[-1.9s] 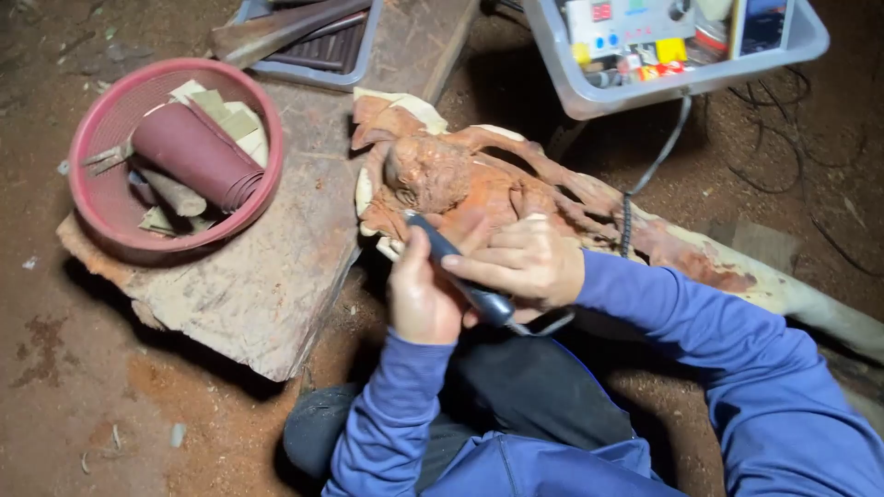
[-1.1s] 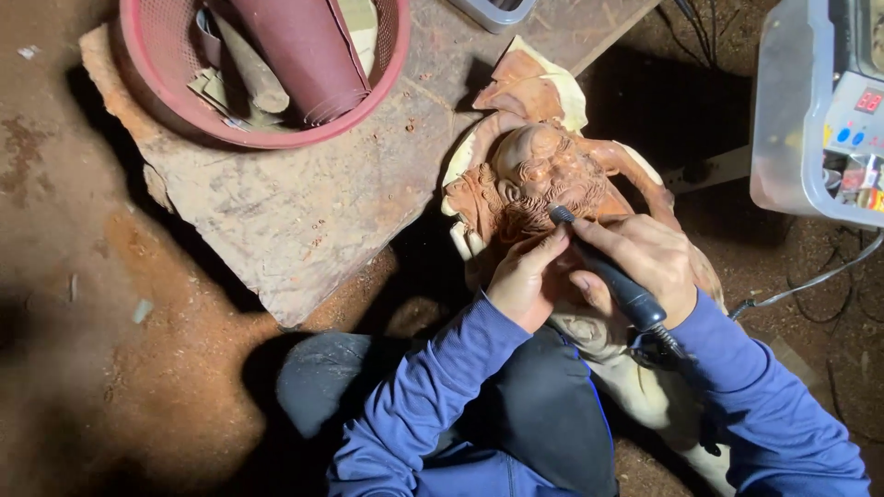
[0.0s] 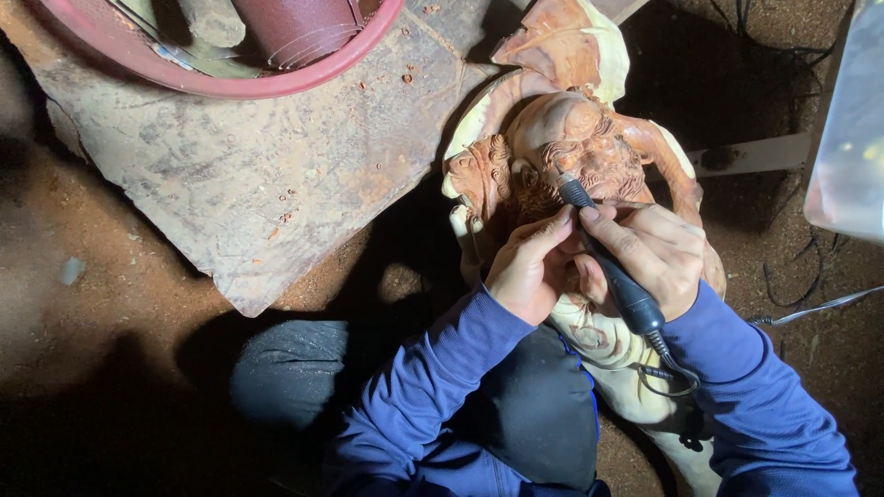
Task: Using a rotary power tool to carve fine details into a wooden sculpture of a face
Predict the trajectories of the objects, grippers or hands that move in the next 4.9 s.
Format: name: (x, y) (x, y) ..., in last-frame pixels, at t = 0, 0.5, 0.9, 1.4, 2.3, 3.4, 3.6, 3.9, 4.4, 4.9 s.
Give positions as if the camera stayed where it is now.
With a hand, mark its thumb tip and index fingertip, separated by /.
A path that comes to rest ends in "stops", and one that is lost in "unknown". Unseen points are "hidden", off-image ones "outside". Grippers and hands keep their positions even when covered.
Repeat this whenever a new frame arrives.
black rotary carving tool: (617, 265) (618, 266) (616, 267) (616, 275) (602, 261) (609, 267) (608, 267) (611, 268) (631, 257) (627, 249)
left hand: (567, 215)/(601, 212) (569, 214)/(580, 221) (567, 216)/(578, 222) (567, 219)/(578, 226) (561, 209)/(575, 213) (564, 208)/(577, 216) (560, 210)/(572, 218) (562, 215)/(598, 219) (572, 214)/(591, 218) (567, 206)/(596, 206)
right hand: (583, 252)/(590, 211) (581, 256)/(579, 216) (580, 258)/(576, 218) (578, 268)/(574, 223) (570, 254)/(571, 214) (576, 257)/(574, 217) (573, 258)/(572, 219) (576, 250)/(584, 212) (590, 245)/(596, 206) (590, 237)/(591, 198)

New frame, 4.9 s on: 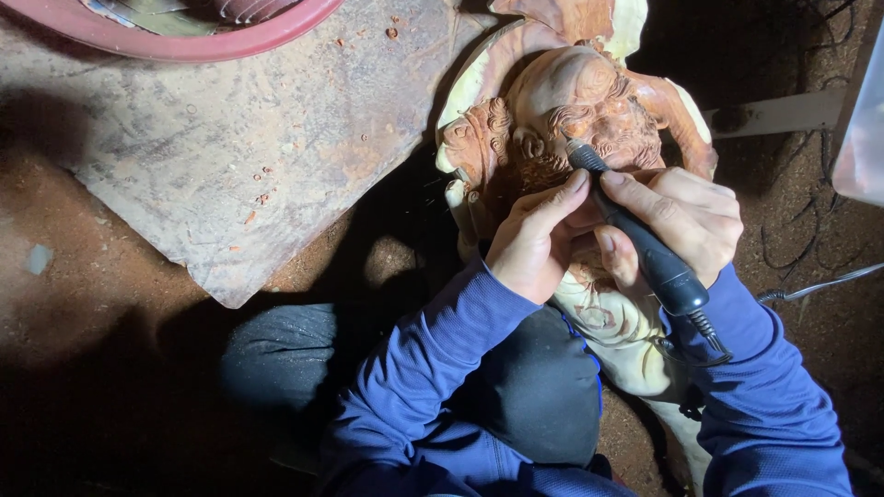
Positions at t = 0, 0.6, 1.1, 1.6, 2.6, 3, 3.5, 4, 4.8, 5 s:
black rotary carving tool: (642, 237) (671, 250) (692, 254) (686, 246) (657, 232) (656, 232) (663, 236) (661, 235) stops
left hand: (577, 184)/(607, 185) (602, 197)/(621, 196) (605, 187)/(624, 185) (591, 185)/(605, 191) (580, 178)/(595, 177) (583, 172)/(599, 166) (587, 171)/(602, 196) (584, 178)/(598, 206) (578, 177)/(592, 202) (578, 173)/(591, 195)
right hand: (602, 223)/(605, 178) (620, 245)/(633, 174) (618, 213)/(626, 164) (597, 197)/(608, 160) (579, 179)/(586, 150) (586, 176)/(589, 144) (602, 174)/(613, 135) (593, 181)/(604, 148) stops

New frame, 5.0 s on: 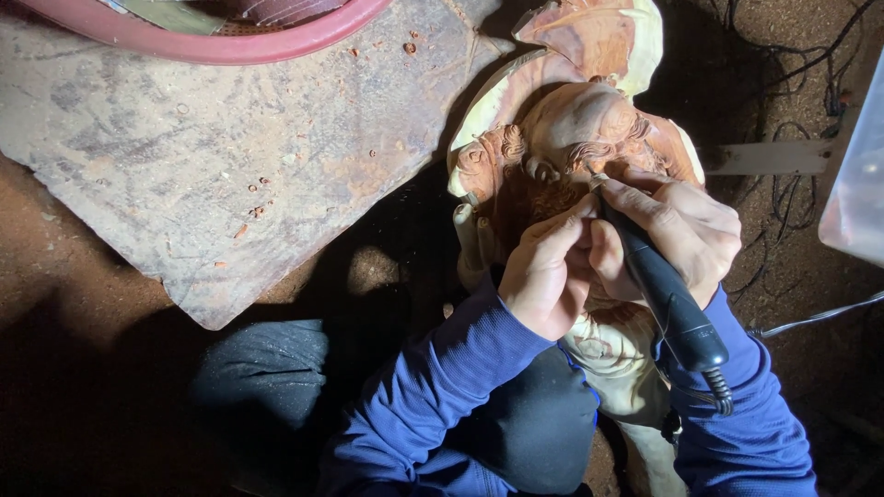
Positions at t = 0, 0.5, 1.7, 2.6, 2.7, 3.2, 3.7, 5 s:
black rotary carving tool: (658, 282) (662, 283) (664, 283) (686, 303) (673, 301) (665, 294) (693, 298) (735, 321)
left hand: (577, 209)/(591, 234) (580, 218)/(592, 235) (581, 224)/(597, 246) (606, 234)/(623, 234) (595, 232)/(616, 239) (594, 226)/(613, 241) (615, 238)/(633, 238) (662, 232)/(656, 238)
right hand: (596, 221)/(609, 186) (597, 223)/(609, 194) (594, 225)/(606, 195) (618, 255)/(632, 213) (606, 271)/(619, 212) (608, 248)/(617, 209) (637, 271)/(645, 220) (684, 293)/(676, 235)

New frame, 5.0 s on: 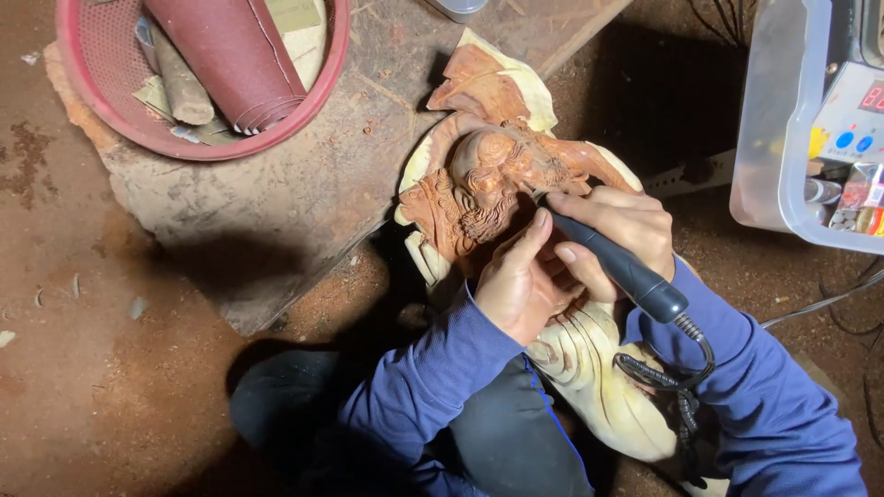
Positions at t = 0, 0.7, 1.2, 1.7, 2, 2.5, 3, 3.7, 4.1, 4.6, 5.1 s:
black rotary carving tool: (616, 262) (571, 262) (533, 258) (535, 255) (535, 251) (539, 251) (534, 249) (538, 247) (551, 250) stops
left hand: (544, 201)/(569, 212) (513, 225)/(530, 238) (494, 213)/(504, 224) (495, 212)/(503, 219) (499, 214)/(507, 223) (505, 215)/(514, 221) (502, 214)/(508, 220) (506, 214)/(516, 218) (513, 213)/(524, 215) (507, 210)/(515, 216) (497, 205)/(508, 219)
right hand: (557, 243)/(546, 198) (515, 245)/(505, 208) (486, 236)/(480, 208) (489, 230)/(485, 202) (489, 225)/(483, 197) (493, 224)/(485, 194) (486, 229)/(482, 198) (492, 224)/(481, 191) (505, 231)/(502, 191) (498, 227)/(493, 192) (500, 228)/(493, 192)

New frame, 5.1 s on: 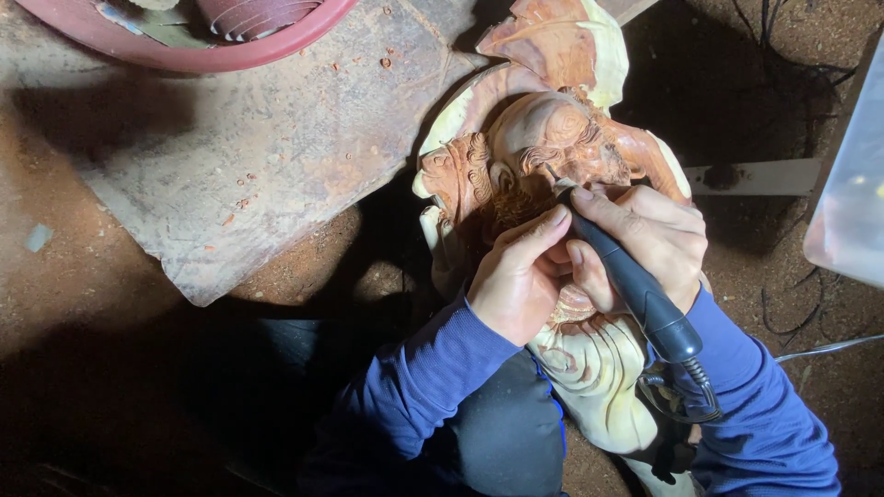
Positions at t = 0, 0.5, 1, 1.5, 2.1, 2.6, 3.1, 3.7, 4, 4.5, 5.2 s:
black rotary carving tool: (633, 276) (635, 275) (638, 276) (635, 276) (644, 278) (642, 277) (647, 275) (645, 273) (645, 274) (675, 270) (669, 254)
left hand: (558, 207)/(567, 226) (560, 210)/(573, 226) (564, 217)/(577, 227) (568, 217)/(574, 224) (570, 214)/(583, 225) (570, 208)/(586, 221) (572, 207)/(589, 222) (573, 208)/(586, 225) (573, 210)/(583, 228) (603, 207)/(615, 228) (597, 194)/(609, 211)
right hand: (573, 242)/(569, 196) (576, 242)/(573, 195) (575, 240)/(576, 198) (574, 238)/(574, 193) (583, 243)/(581, 198) (585, 243)/(583, 199) (587, 240)/(585, 196) (587, 237)/(586, 195) (587, 237)/(586, 196) (614, 232)/(615, 183) (610, 212)/(606, 174)

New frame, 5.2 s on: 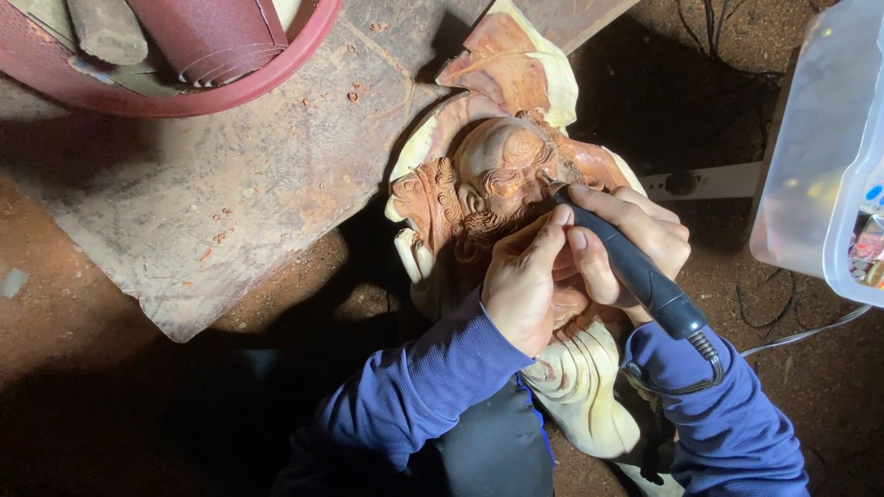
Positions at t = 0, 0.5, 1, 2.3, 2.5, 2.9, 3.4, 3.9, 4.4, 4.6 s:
black rotary carving tool: (631, 264) (666, 287) (699, 484) (676, 305) (665, 299) (673, 296) (661, 286) (658, 274) (659, 271) (668, 261)
left hand: (566, 208)/(578, 223) (606, 221)/(617, 233) (632, 366)/(635, 353) (597, 244)/(616, 248) (588, 236)/(598, 239) (590, 237)/(601, 239) (574, 234)/(584, 228) (580, 223)/(588, 216) (583, 220)/(588, 210) (579, 222)/(584, 208)
right hand: (574, 227)/(569, 191) (608, 256)/(614, 204) outside/(714, 435) (617, 276)/(618, 236) (609, 267)/(608, 232) (611, 261)/(606, 228) (608, 251)/(598, 218) (605, 244)/(597, 215) (605, 237)/(600, 205) (612, 239)/(601, 198)

